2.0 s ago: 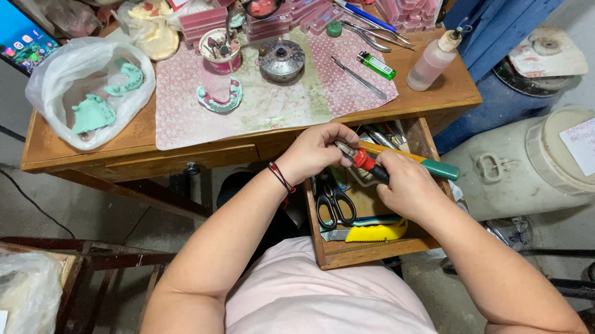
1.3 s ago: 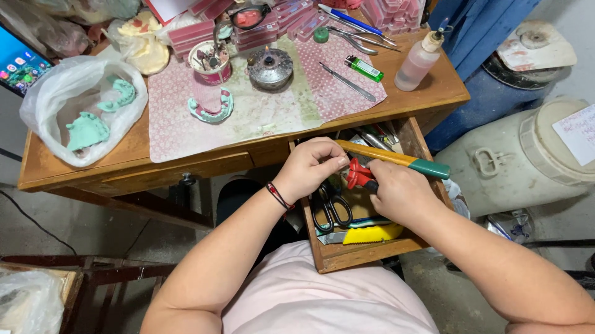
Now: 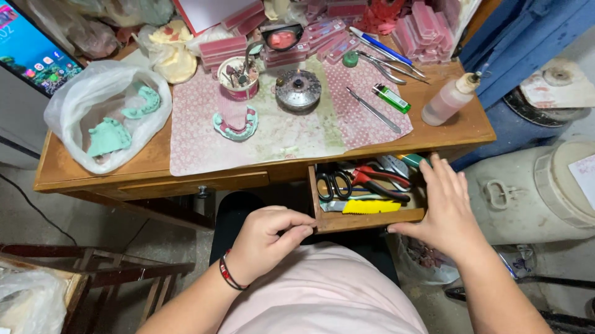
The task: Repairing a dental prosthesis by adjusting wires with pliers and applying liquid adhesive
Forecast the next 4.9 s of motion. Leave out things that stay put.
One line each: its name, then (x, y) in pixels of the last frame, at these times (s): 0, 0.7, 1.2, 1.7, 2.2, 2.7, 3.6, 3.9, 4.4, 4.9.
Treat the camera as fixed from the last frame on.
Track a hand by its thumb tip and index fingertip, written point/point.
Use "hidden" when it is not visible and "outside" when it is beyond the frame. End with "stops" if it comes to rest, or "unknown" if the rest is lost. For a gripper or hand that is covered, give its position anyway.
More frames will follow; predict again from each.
wooden drawer: (370, 195) (357, 128) stops
silver pliers: (383, 67) (383, 67) (375, 64) (393, 34) (320, 114) (328, 102) (302, 142) (308, 148) stops
short thin metal wire: (315, 226) (278, 169) (252, 152) (248, 156) (260, 125) (288, 126) (278, 130) (286, 137) (288, 138) (290, 141)
left hand: (310, 228)/(315, 226) (267, 171)/(270, 168) (243, 154)/(246, 151) (238, 155)/(240, 155) (250, 128)/(256, 122) (271, 120)/(271, 118) (272, 119)/(265, 122) (271, 128)/(264, 129) (276, 137)/(270, 137) (281, 139)/(273, 140)
right hand: (392, 233)/(424, 162) (381, 87)/(383, 84) (376, 79)/(395, 75) (378, 52)/(377, 54) (300, 139)/(298, 137) (303, 126)/(301, 127) (295, 154)/(283, 151) (300, 161)/(290, 162) (293, 145)/(285, 150) (290, 144)/(286, 152)

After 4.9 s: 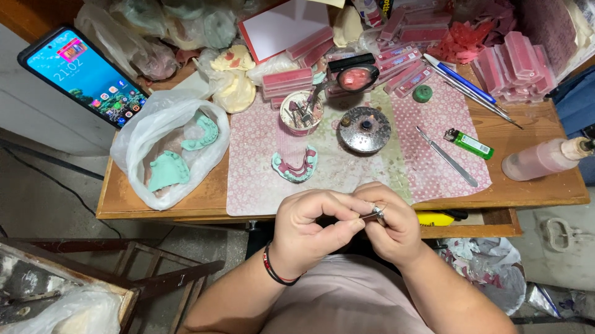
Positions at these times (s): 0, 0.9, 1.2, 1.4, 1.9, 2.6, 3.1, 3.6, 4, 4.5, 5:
silver pliers: (379, 215) (381, 218) (379, 218) (380, 219) (375, 218) (377, 216) (379, 221) (380, 223) (383, 222) (378, 226) (427, 163)
short thin metal wire: (370, 215) (379, 213) (378, 212) (379, 213) (379, 208) (375, 206) (382, 210) (380, 204) (383, 208) (376, 206) (263, 191)
left hand: (367, 224)/(357, 223) (370, 224)/(362, 223) (366, 225)/(362, 224) (369, 227)/(361, 224) (364, 220)/(360, 221) (365, 219)/(367, 217) (370, 224)/(368, 223) (369, 225)/(368, 225) (372, 229)/(371, 224) (366, 229)/(365, 228) (252, 202)/(254, 193)
right hand: (364, 211)/(358, 217) (365, 212)/(365, 222) (368, 215)/(366, 219) (368, 218)/(365, 225) (364, 215)/(361, 217) (365, 211)/(366, 217) (367, 217)/(367, 217) (372, 216)/(367, 222) (373, 218)/(366, 221) (369, 217)/(367, 227) (428, 175)/(434, 168)

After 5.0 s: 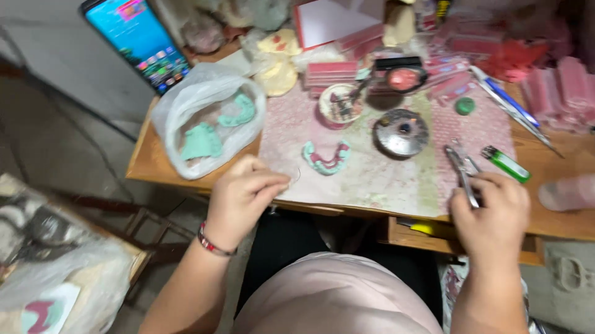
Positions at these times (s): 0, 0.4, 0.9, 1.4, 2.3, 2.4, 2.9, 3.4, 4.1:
silver pliers: (463, 176) (469, 166) (472, 176) stops
short thin metal wire: (297, 176) (280, 159) hidden hidden hidden hidden hidden hidden hidden
green dental model with pink prosthesis: (325, 160) (325, 160) (325, 160) (332, 160) (344, 174) (344, 174) (345, 178) (349, 171) (342, 168)
left hand: (284, 185)/(287, 178) (272, 166)/(277, 163) (308, 183)/(292, 132) (328, 182)/(320, 131) (335, 181)/(348, 156) (336, 180)/(349, 154) (334, 181)/(348, 155) (337, 181)/(347, 153) (333, 184)/(335, 151)
right hand: (461, 189)/(468, 183) (464, 176)/(477, 175) (371, 184)/(373, 169) (346, 177)/(355, 140) (353, 180)/(354, 141) (351, 181)/(353, 144) (340, 184)/(346, 168) (346, 178)/(344, 175) (349, 180)/(342, 170)

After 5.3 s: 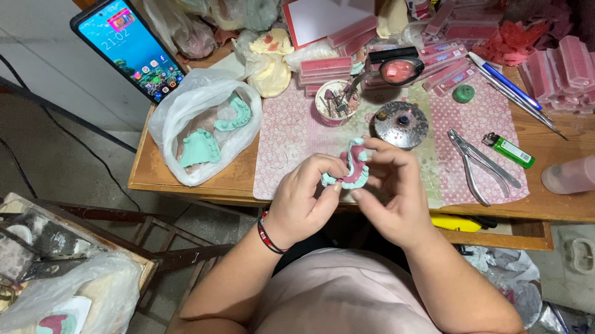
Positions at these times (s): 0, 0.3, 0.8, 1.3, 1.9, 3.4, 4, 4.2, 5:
green dental model with pink prosthesis: (349, 172) (350, 176) (350, 178) (353, 176) (355, 175) (352, 186) (353, 185) (355, 187) (356, 191)
left hand: (339, 183)/(341, 175) (343, 186)/(346, 175) (348, 190)/(347, 172) (351, 186)/(350, 172) (352, 185)/(351, 176) (354, 178)/(351, 153) (355, 171)/(359, 152) (358, 171)/(363, 155) (356, 175)/(365, 162)
right hand: (352, 194)/(374, 158) (365, 192)/(378, 138) (358, 195)/(369, 146) (362, 186)/(372, 141) (363, 183)/(372, 144) (357, 182)/(352, 157) (356, 191)/(357, 158) (354, 188)/(354, 157) (355, 183)/(351, 162)

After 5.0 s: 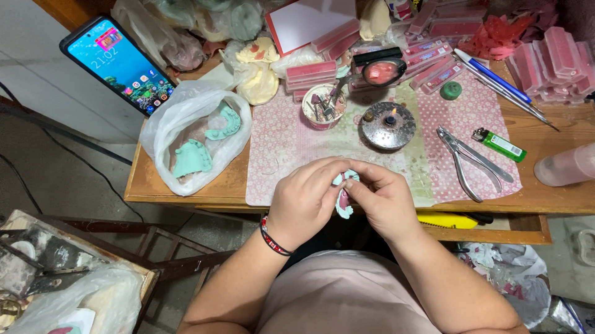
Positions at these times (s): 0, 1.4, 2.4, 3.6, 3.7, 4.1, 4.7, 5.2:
green dental model with pink prosthesis: (345, 193) (339, 190) (356, 168) (384, 157) stops
left hand: (342, 178)/(350, 164) (344, 174)/(356, 150) (338, 175)/(343, 154) (363, 157)/(367, 131) (361, 157)/(366, 130) (296, 136)/(293, 123) (254, 168)/(257, 173) (266, 174)/(269, 163)
right hand: (344, 185)/(340, 165) (350, 188)/(341, 161) (376, 184)/(381, 155) (400, 164)/(410, 148) (400, 165)/(411, 147) (420, 163)/(430, 145) (448, 170)/(458, 168) (389, 206)/(389, 201)

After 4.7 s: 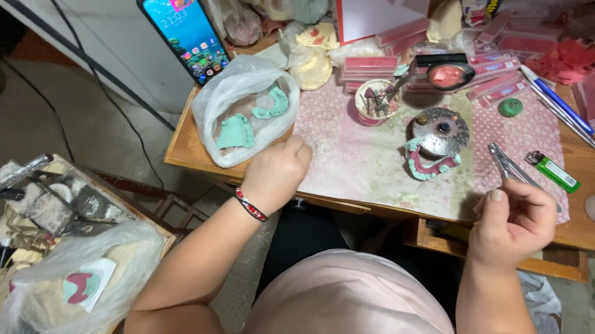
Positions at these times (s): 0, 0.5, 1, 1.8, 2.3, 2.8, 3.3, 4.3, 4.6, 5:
short thin metal wire: hidden (315, 145) (331, 167) (369, 219) (372, 207) (377, 207) (389, 210) (400, 208) (405, 206) (403, 199)
left hand: (297, 154)/(300, 159) (310, 162)/(315, 151) (333, 201)/(331, 187) (368, 226)/(367, 229) (373, 209)/(365, 218) (376, 203)/(369, 214) (384, 207)/(384, 213) (392, 201)/(387, 208) (396, 200)/(392, 206) (397, 197)/(389, 204)
right hand: (500, 190)/(511, 189) (432, 215)/(433, 210) (423, 209)/(423, 205) (368, 236)/(370, 210) (372, 219)/(373, 206) (376, 215)/(374, 201) (390, 212)/(388, 210) (405, 207)/(408, 206) (410, 204)/(413, 203) (418, 201)/(423, 187)

